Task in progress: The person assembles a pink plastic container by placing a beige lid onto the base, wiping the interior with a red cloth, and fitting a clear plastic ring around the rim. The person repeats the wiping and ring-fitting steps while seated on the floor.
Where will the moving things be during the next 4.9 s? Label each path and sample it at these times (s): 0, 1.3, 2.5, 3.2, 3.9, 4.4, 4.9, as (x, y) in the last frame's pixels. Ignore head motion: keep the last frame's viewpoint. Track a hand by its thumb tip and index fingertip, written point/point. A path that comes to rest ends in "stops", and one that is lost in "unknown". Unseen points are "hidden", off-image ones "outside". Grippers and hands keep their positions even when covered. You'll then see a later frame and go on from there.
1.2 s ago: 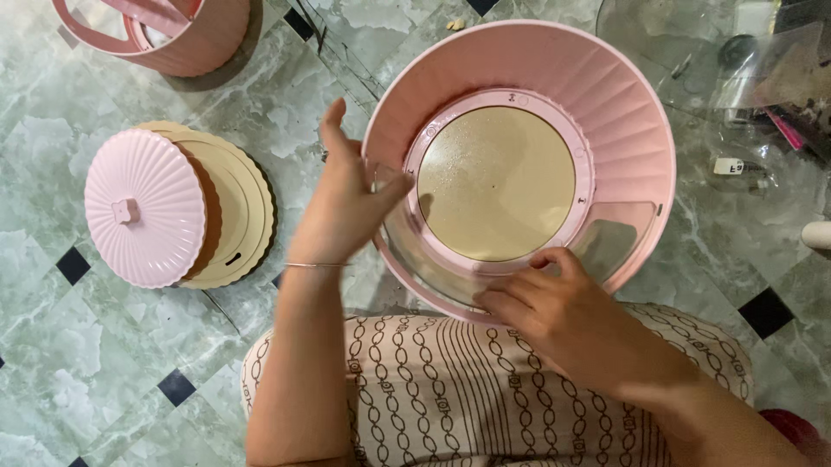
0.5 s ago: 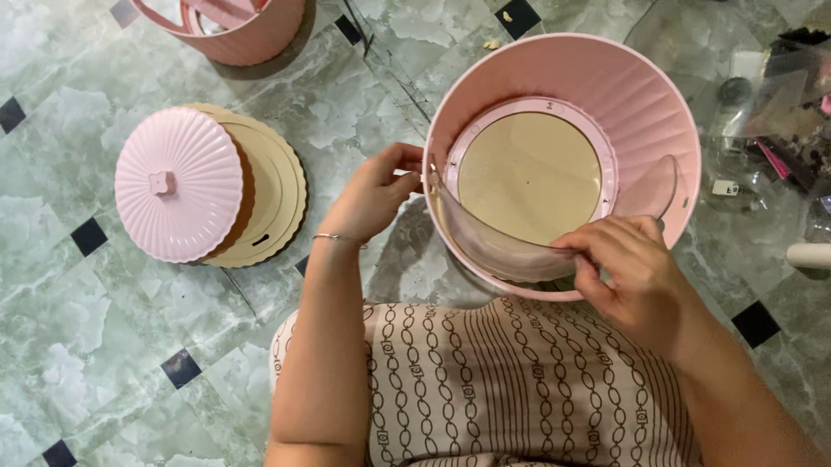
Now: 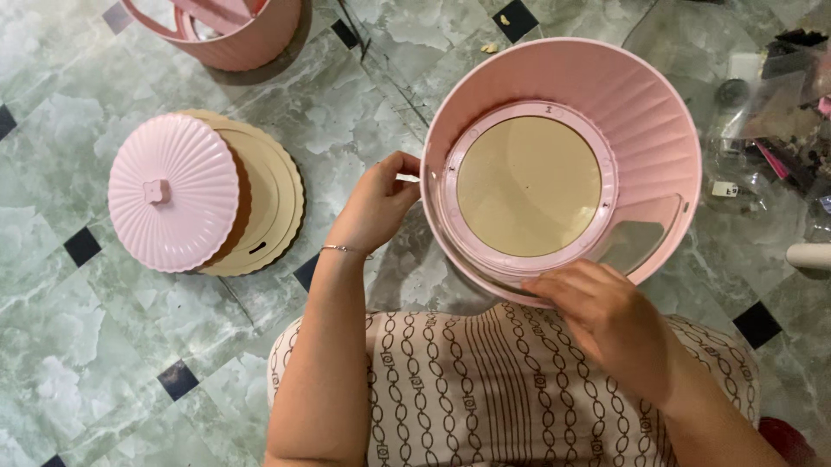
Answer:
beige scalloped round lid: (227, 193) (227, 193) (227, 193) (227, 193) (227, 193) (218, 204) (198, 341)
left hand: (424, 184)/(428, 174) (418, 183)/(422, 178) (435, 175)/(416, 138) (365, 153)/(369, 151) (229, 248)/(231, 258) (216, 255)/(220, 258) (171, 416)/(179, 415)
right hand: (562, 307)/(530, 284) (650, 282)/(640, 253) (624, 237)/(661, 206) (793, 329)/(797, 319) (697, 323)/(703, 301) (697, 318)/(704, 300) (725, 325)/(732, 311)

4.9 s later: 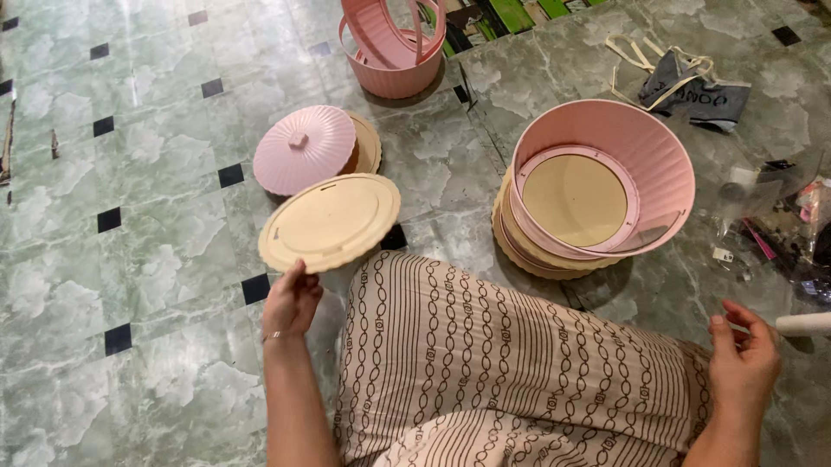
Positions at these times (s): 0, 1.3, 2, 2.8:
beige scalloped round lid: (330, 223) (506, 225) (623, 292) (615, 326)
left hand: (297, 260)/(301, 263) (517, 332)/(517, 325) (549, 234)/(555, 238) (517, 282)/(521, 270)
right hand: (717, 318)/(724, 311) (580, 288)/(582, 271) (731, 300)/(725, 289) (741, 362)/(739, 351)

